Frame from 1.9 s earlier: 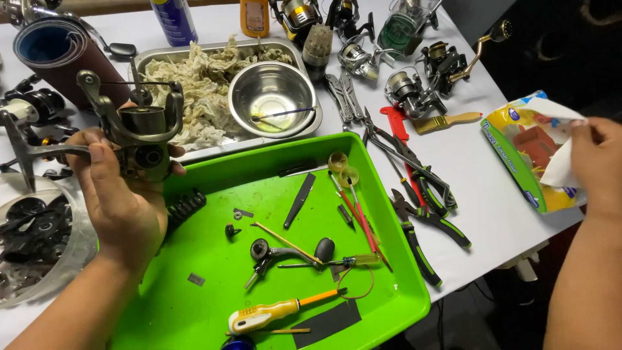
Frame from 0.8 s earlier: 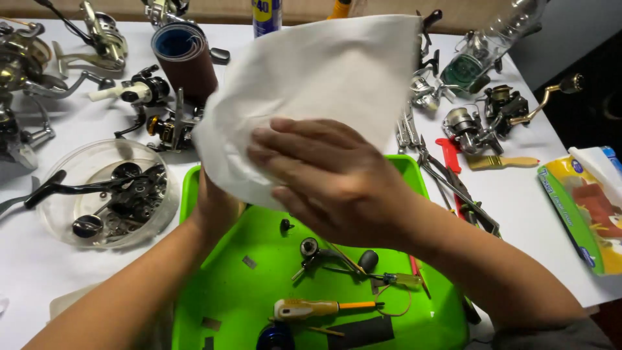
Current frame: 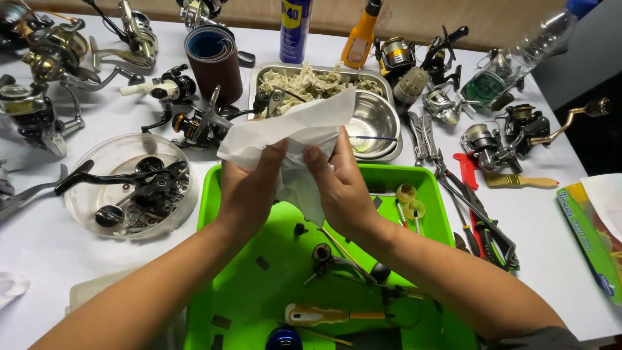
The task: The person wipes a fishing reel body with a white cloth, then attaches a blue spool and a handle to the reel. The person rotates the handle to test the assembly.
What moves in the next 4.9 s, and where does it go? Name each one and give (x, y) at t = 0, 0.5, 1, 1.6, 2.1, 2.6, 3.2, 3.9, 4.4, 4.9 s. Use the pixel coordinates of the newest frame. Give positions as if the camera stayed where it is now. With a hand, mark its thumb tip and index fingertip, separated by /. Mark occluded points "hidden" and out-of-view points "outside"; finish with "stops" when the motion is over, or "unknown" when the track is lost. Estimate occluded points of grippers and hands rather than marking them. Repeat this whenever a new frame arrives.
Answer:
grey metal spinning reel body: (277, 105) (274, 120) (329, 122) (249, 134) (312, 135) (326, 123) (334, 114) (307, 125) (324, 144) (331, 150)
white tissue cloth: (292, 141) (301, 137) (281, 130) (319, 139) (351, 114) (374, 110) (344, 151) (354, 129) (366, 110) (361, 106)
left hand: (288, 145)/(276, 128) (304, 147)/(278, 121) (273, 142)/(287, 128) (229, 127)/(251, 106) (289, 145)/(283, 102) (321, 168)/(324, 147) (310, 161)/(307, 138) (310, 155)/(290, 108) (320, 164)/(311, 125) (321, 166)/(316, 132)
right hand: (311, 145)/(307, 121) (314, 137)/(299, 148) (306, 165)/(315, 142) (357, 130)/(349, 125) (323, 143)/(307, 129) (341, 133)/(331, 115) (361, 117)/(341, 104) (324, 133)/(325, 113) (337, 115)/(327, 114) (347, 107)/(332, 119)

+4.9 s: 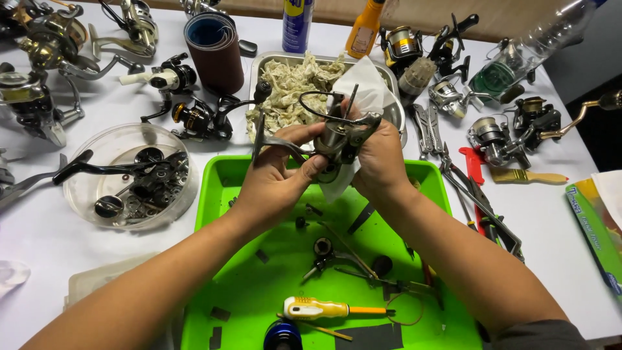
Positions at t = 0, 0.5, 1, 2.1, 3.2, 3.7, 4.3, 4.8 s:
grey metal spinning reel body: (332, 143) (319, 136) (301, 131) (290, 121) (280, 121) (282, 125) stops
white tissue cloth: (364, 97) (366, 106) (338, 118) (331, 141) (315, 131) (303, 126) (304, 128) (312, 135)
left hand: (322, 159)/(317, 123) (300, 139)/(308, 116) (278, 124)/(291, 107) (300, 140)/(277, 102) (302, 139)/(275, 105) (298, 141)/(279, 109) (296, 138)/(276, 110) (301, 142)/(280, 110)
right hand: (350, 98)/(334, 111) (347, 115)/(343, 113) (341, 121)/(334, 113) (329, 129)/(324, 122) (320, 138)/(312, 131) (312, 146)/(302, 125) (309, 142)/(301, 127) (313, 140)/(310, 137)

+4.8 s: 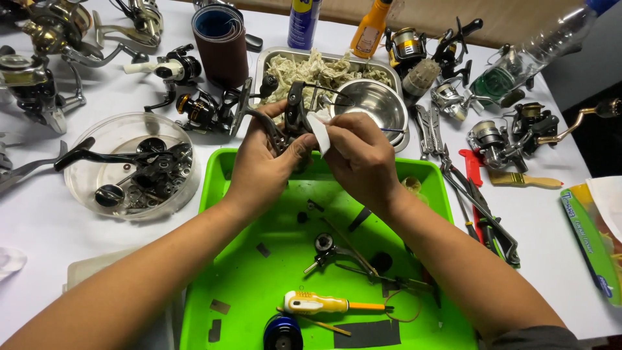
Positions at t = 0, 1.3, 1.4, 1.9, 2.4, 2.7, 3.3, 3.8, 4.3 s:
grey metal spinning reel body: (293, 120) (314, 127) (314, 127) (313, 128) (317, 132) (307, 134) (299, 123) (294, 120) (296, 118)
white tissue cloth: (320, 130) (353, 100) (355, 104) (359, 108) (361, 111) (352, 128) (365, 108) (346, 124) (356, 131)
left hand: (309, 136)/(288, 104) (317, 147)/(299, 110) (314, 146)/(300, 112) (315, 148)/(301, 107) (304, 134)/(308, 110) (290, 128)/(308, 119) (291, 122)/(290, 100) (288, 116)/(284, 103) (316, 133)/(287, 99)
right hand: (320, 135)/(318, 132) (342, 119)/(345, 113) (340, 120)/(344, 117) (337, 121)/(343, 113) (347, 126)/(361, 97) (376, 117)/(363, 104) (384, 97)/(378, 93) (348, 115)/(345, 103) (353, 113)/(350, 106)

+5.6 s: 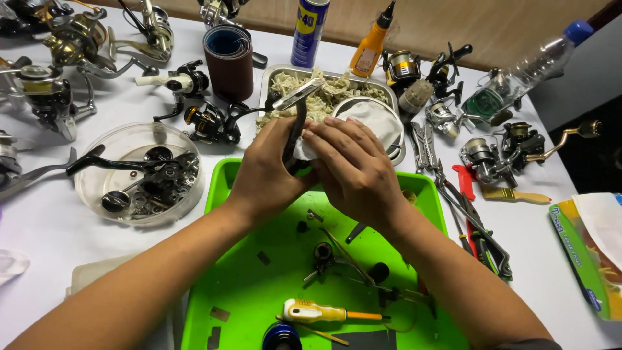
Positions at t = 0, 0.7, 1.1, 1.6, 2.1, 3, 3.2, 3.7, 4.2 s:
grey metal spinning reel body: (294, 141) (326, 161) (316, 154) (326, 146) (329, 148) (319, 174) (308, 176) stops
white tissue cloth: (360, 124) (365, 115) (350, 131) (400, 142) (418, 101) (332, 126) (315, 150) (325, 143) (329, 152)
left hand: (323, 166)/(311, 122) (335, 189)/(329, 140) (326, 177)/(323, 119) (331, 169)/(332, 142) (335, 175)/(333, 155) (334, 188)/(322, 173) (328, 185)/(313, 172) (328, 184)/(305, 173) (333, 184)/(314, 166)
right hand: (311, 156)/(299, 134) (366, 127)/(366, 97) (357, 143)/(352, 131) (417, 96)/(401, 119) (434, 96)/(414, 80) (336, 130)/(319, 128) (327, 148)/(308, 113) (318, 154)/(311, 119) (319, 156)/(310, 130)

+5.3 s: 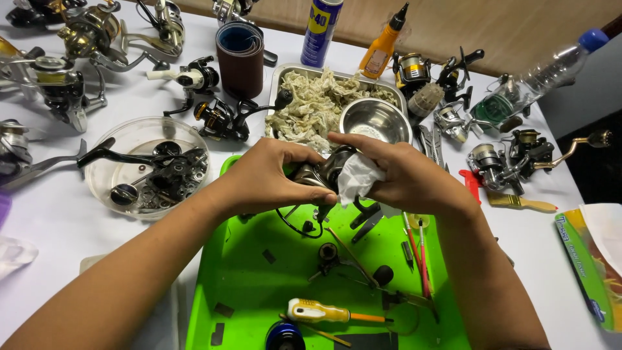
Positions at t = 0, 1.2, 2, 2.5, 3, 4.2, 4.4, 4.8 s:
grey metal spinning reel body: (321, 178) (322, 141) (310, 131) (312, 121) (357, 87) (331, 114) (334, 117) (341, 104)
white tissue cloth: (358, 178) (419, 110) (348, 146) (343, 152) (381, 124) (334, 179) (339, 189) (309, 165)
left hand: (332, 202)/(331, 174) (319, 155)/(322, 131) (323, 147)/(326, 137) (317, 138)/(328, 135) (355, 175)/(355, 157) (313, 144)/(329, 147) (318, 145)/(330, 147) (292, 114)/(306, 108)
right hand: (363, 190)/(334, 135) (407, 101)/(407, 74) (328, 168)/(352, 147) (355, 165)/(342, 146) (381, 132)/(388, 117) (410, 113)/(381, 124) (409, 114)/(381, 120) (414, 111)/(389, 115)

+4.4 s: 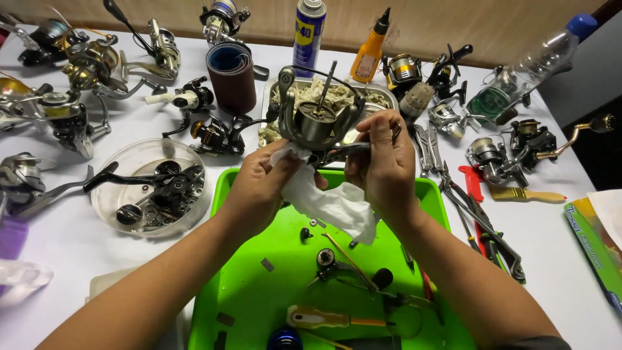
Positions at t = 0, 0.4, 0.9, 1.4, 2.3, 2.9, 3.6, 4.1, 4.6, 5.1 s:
grey metal spinning reel body: (317, 126) (324, 113) (320, 106) (318, 94) (290, 121) (290, 124) (317, 121) (319, 118) stops
white tissue cloth: (326, 196) (298, 174) (283, 140) (313, 125) (302, 145) (299, 149) (293, 164) (289, 156) (285, 147) (282, 150)
left hand: (301, 155)/(315, 156) (276, 126)/(291, 119) (260, 127)/(254, 110) (306, 151)/(312, 138) (312, 152)/(301, 140) (304, 156)/(296, 143) (294, 161)/(300, 161) (290, 152)/(299, 164) (293, 145)/(302, 159) (295, 145)/(303, 132)
right hand: (388, 118)/(363, 126) (395, 114)/(372, 119) (382, 117)/(365, 127) (370, 126)/(356, 134) (336, 159)/(330, 168) (336, 165)/(329, 172) (384, 123)/(363, 136) (383, 119)/(364, 130) stops

